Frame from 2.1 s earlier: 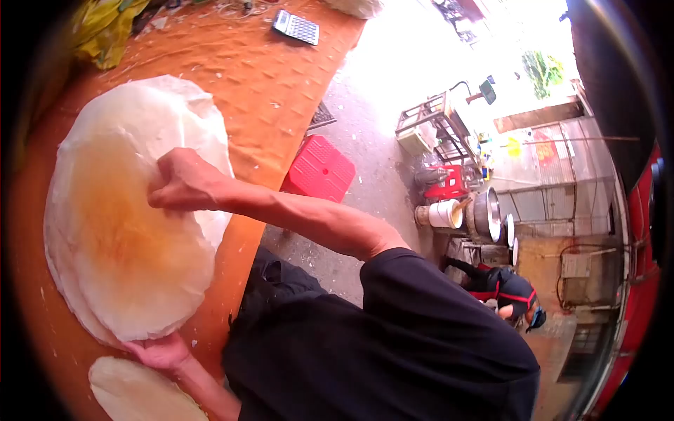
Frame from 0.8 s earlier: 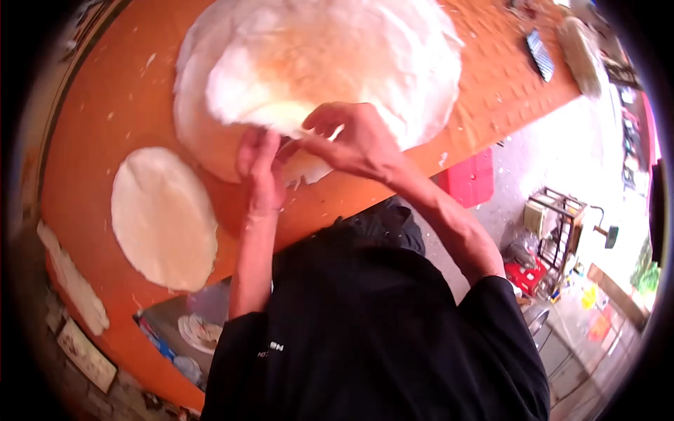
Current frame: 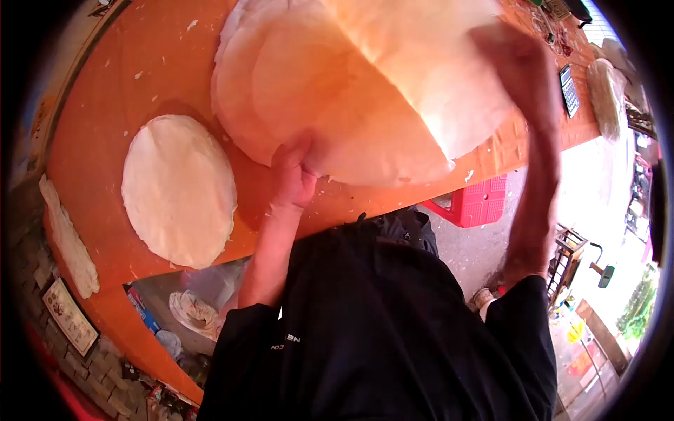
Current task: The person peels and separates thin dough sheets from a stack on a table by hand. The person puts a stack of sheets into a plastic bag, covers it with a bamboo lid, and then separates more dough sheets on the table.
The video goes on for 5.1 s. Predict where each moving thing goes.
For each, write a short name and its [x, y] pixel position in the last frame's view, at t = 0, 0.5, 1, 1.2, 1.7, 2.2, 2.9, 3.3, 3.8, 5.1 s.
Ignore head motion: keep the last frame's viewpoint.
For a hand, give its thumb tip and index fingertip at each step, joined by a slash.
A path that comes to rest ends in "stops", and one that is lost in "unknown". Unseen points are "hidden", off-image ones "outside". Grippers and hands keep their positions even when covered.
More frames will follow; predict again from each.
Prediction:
stack of thin round dough sheets: [353, 95] [341, 91] [337, 84] [336, 78] [357, 30] [383, 27] [369, 17] [359, 25] [397, 22] [325, 67]
left hand: [302, 134]/[309, 124] [276, 133]/[295, 118] [290, 142]/[299, 127] [291, 135]/[302, 120] [332, 103]/[342, 100] [354, 82]/[357, 80] [356, 80]/[361, 75] [358, 96]/[353, 91] [355, 80]/[359, 85] [272, 172]/[272, 165]
right hand: [484, 46]/[482, 45] [438, 71]/[418, 58] [343, 177]/[344, 160] [366, 156]/[365, 140] [448, 23]/[435, 17] [426, 66]/[414, 55] [419, 58]/[404, 50] [404, 71]/[395, 69] [430, 66]/[413, 53] [374, 117]/[369, 115]

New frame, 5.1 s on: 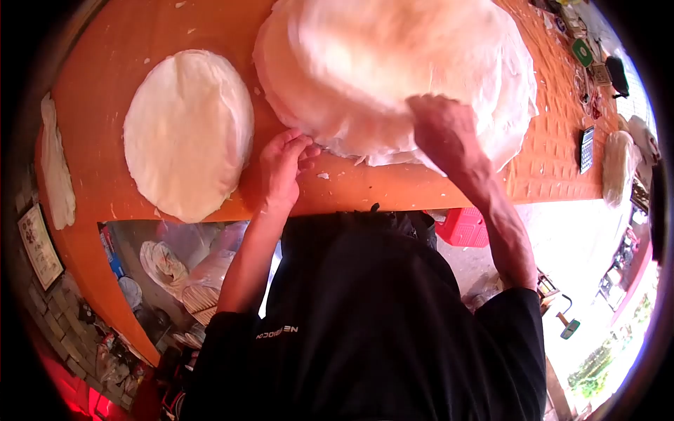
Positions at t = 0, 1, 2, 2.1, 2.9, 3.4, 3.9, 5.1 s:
stack of thin round dough sheets: [395, 53] [358, 53] [378, 39] [388, 33] [358, 23] [346, 1] [342, 61] [332, 75]
left hand: [303, 138]/[302, 132] [299, 109]/[304, 107] [324, 108]/[328, 106] [334, 96]/[340, 95] [350, 85]/[356, 87] [331, 110]/[335, 102] [284, 134]/[285, 128] [283, 153]/[312, 131]
right hand: [426, 116]/[422, 113] [332, 132]/[343, 113] [448, 36]/[441, 36] outside [394, 68]/[386, 64] [427, 16]/[419, 14] [398, 109]/[394, 102] [363, 147]/[366, 140]

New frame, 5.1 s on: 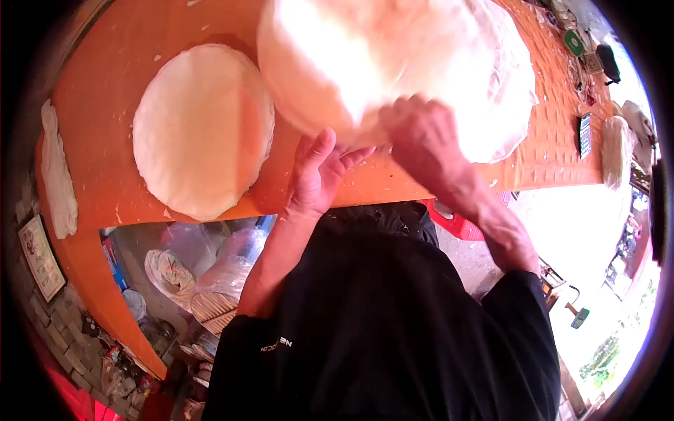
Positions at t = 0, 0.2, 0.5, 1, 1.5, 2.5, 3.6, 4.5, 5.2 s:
stack of thin round dough sheets: [369, 58] [382, 70] [382, 79] [403, 104] [309, 77] [200, 133] [207, 123] stops
left hand: [321, 130]/[344, 114] [336, 129]/[338, 120] [339, 128]/[329, 103] [317, 170]/[332, 156] [209, 152]/[211, 138] [159, 192]/[160, 187] [334, 149]/[344, 148] [357, 145]/[365, 145] [358, 138]/[367, 138]
right hand: [392, 129]/[395, 122] [384, 165]/[388, 150] [496, 154]/[467, 152] [480, 128]/[490, 111] outside [248, 86]/[252, 78] [509, 31]/[497, 24] [502, 26]/[490, 25] [499, 64]/[503, 73]

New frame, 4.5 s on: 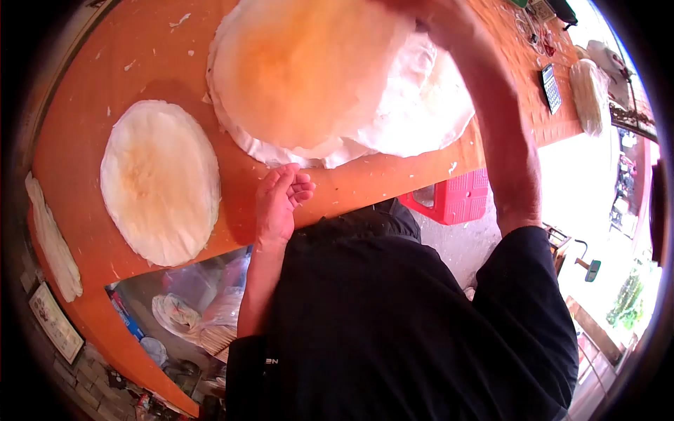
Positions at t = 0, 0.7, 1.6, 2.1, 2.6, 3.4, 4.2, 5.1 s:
stack of thin round dough sheets: [311, 63] [337, 49] [362, 51] [395, 80] [402, 90] [354, 52] [302, 84] [275, 101]
left hand: [287, 171]/[297, 169] [286, 165]/[297, 162] [351, 136]/[358, 138] [346, 126]/[362, 123] [379, 148]/[378, 133] [248, 65]/[258, 50] [272, 148]/[274, 143] [334, 181]/[343, 174]
right hand: [394, 1]/[385, 4] [424, 41]/[432, 49] [458, 50]/[449, 49] [462, 109]/[460, 106] [469, 139]/[465, 138] [503, 6]/[485, 5] [378, 67]/[376, 71] [344, 27]/[335, 38]

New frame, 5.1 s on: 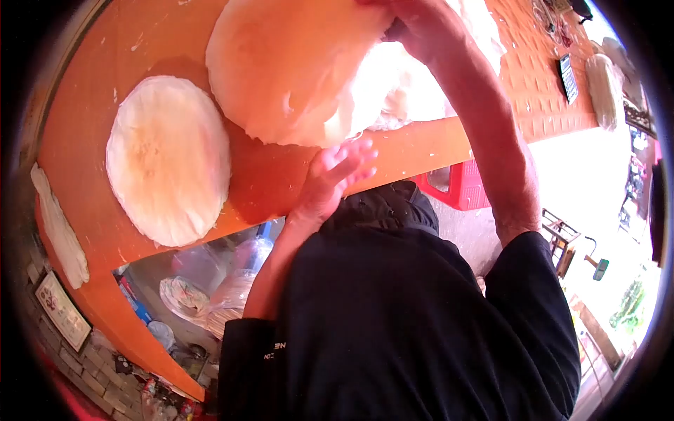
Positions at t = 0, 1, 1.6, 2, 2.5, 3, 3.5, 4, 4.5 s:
stack of thin round dough sheets: [295, 63] [309, 70] [308, 74] [303, 73] [323, 76] [332, 100] [240, 94] [159, 173] [167, 171]
left hand: [354, 154]/[363, 148] [367, 129]/[378, 123] [284, 141]/[300, 122] [249, 155]/[272, 126] [285, 136]/[280, 119] [298, 179]/[288, 155] [189, 182]/[188, 169] [154, 241]/[146, 233] [143, 232]/[143, 225]
right hand: outside/[360, 2] outside outside [404, 67]/[398, 66] [423, 96]/[426, 102] [417, 120]/[416, 102] outside [192, 148]/[197, 139] [183, 103]/[193, 81]

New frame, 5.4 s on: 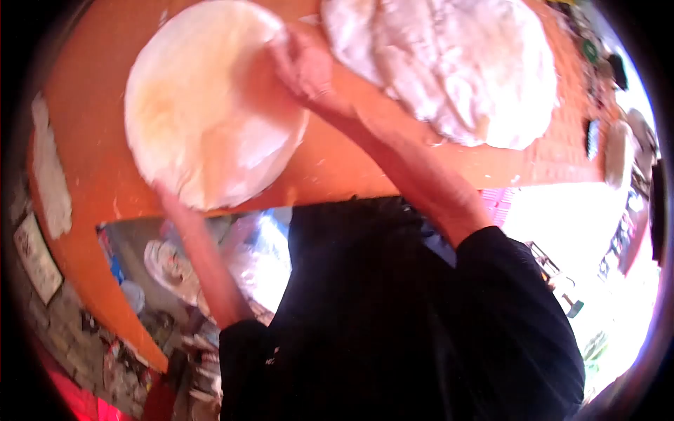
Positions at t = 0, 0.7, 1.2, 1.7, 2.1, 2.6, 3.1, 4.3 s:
thin round white dough sheets: [505, 74] [518, 58] [583, 74] [564, 75] [528, 66] [530, 65] [529, 45] [510, 36]
left hand: [156, 180]/[168, 166] [187, 159]/[180, 141] [458, 111]/[457, 108] [495, 92]/[491, 90] [500, 94]/[497, 90] [527, 100]/[527, 99] [484, 80]/[481, 78] [496, 62]/[494, 66]
right hand: [277, 46]/[288, 32] [516, 128]/[520, 105] [604, 121]/[602, 105] [607, 111]/[603, 89] [546, 126]/[549, 116] [532, 114]/[530, 103] [548, 95]/[543, 92] [512, 77]/[516, 64]

